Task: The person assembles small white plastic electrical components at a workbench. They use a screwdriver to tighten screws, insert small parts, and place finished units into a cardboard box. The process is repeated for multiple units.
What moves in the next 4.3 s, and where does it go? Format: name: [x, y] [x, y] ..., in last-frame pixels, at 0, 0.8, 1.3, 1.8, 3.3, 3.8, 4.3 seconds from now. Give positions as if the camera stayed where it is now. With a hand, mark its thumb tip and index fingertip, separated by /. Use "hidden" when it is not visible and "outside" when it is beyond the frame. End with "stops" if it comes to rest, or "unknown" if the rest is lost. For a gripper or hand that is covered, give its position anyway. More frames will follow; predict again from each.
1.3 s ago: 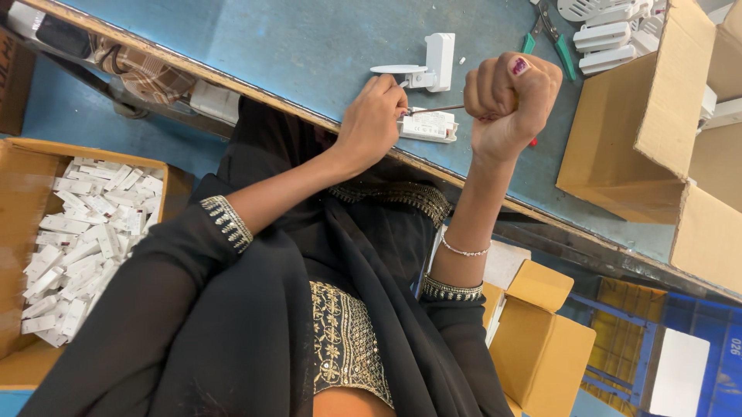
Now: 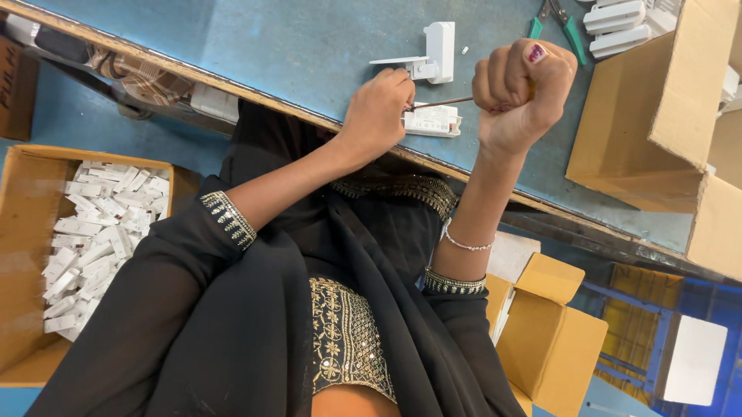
yellow-handled screwdriver: [471, 100] [564, 136] [588, 173] [565, 132] stops
white rectangular LED driver: [431, 120] [432, 120] [434, 120] [435, 122] [444, 126] [455, 118] [439, 127]
left hand: [394, 108]/[402, 105] [408, 104]/[404, 101] [414, 105]/[411, 100] [413, 107]/[408, 104] unknown
right hand: [539, 50]/[526, 98] [665, 146]/[619, 165] [666, 207]/[625, 185] [548, 152]/[568, 151] [468, 133]/[479, 117] [432, 138]/[435, 115] [439, 134]/[450, 109]

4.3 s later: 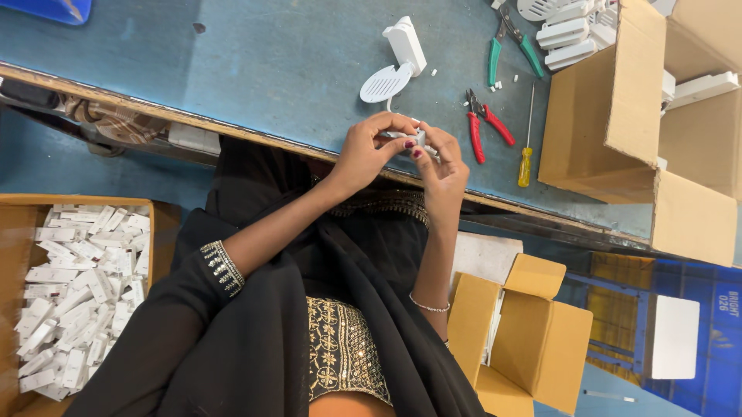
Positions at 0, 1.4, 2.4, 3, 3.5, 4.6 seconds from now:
white rectangular LED driver: [415, 144] [411, 133] [404, 133] [415, 139] [421, 139] [412, 138]
white track adapter with round slotted plate: [398, 61] [398, 61] [398, 61] [398, 61] [404, 65] [404, 85]
small white terminal cover: [415, 140] [417, 120] [403, 118] [406, 118] [409, 119] [398, 133]
left hand: [408, 140]/[413, 132] [380, 128]/[393, 110] [379, 123]/[391, 102] [381, 127]/[394, 107] [384, 122]/[395, 103] [393, 142]/[401, 125]
right hand: [416, 150]/[423, 126] [417, 132]/[424, 108] [407, 123]/[405, 113] [411, 126]/[408, 110] [408, 128]/[418, 115] [395, 144]/[418, 130]

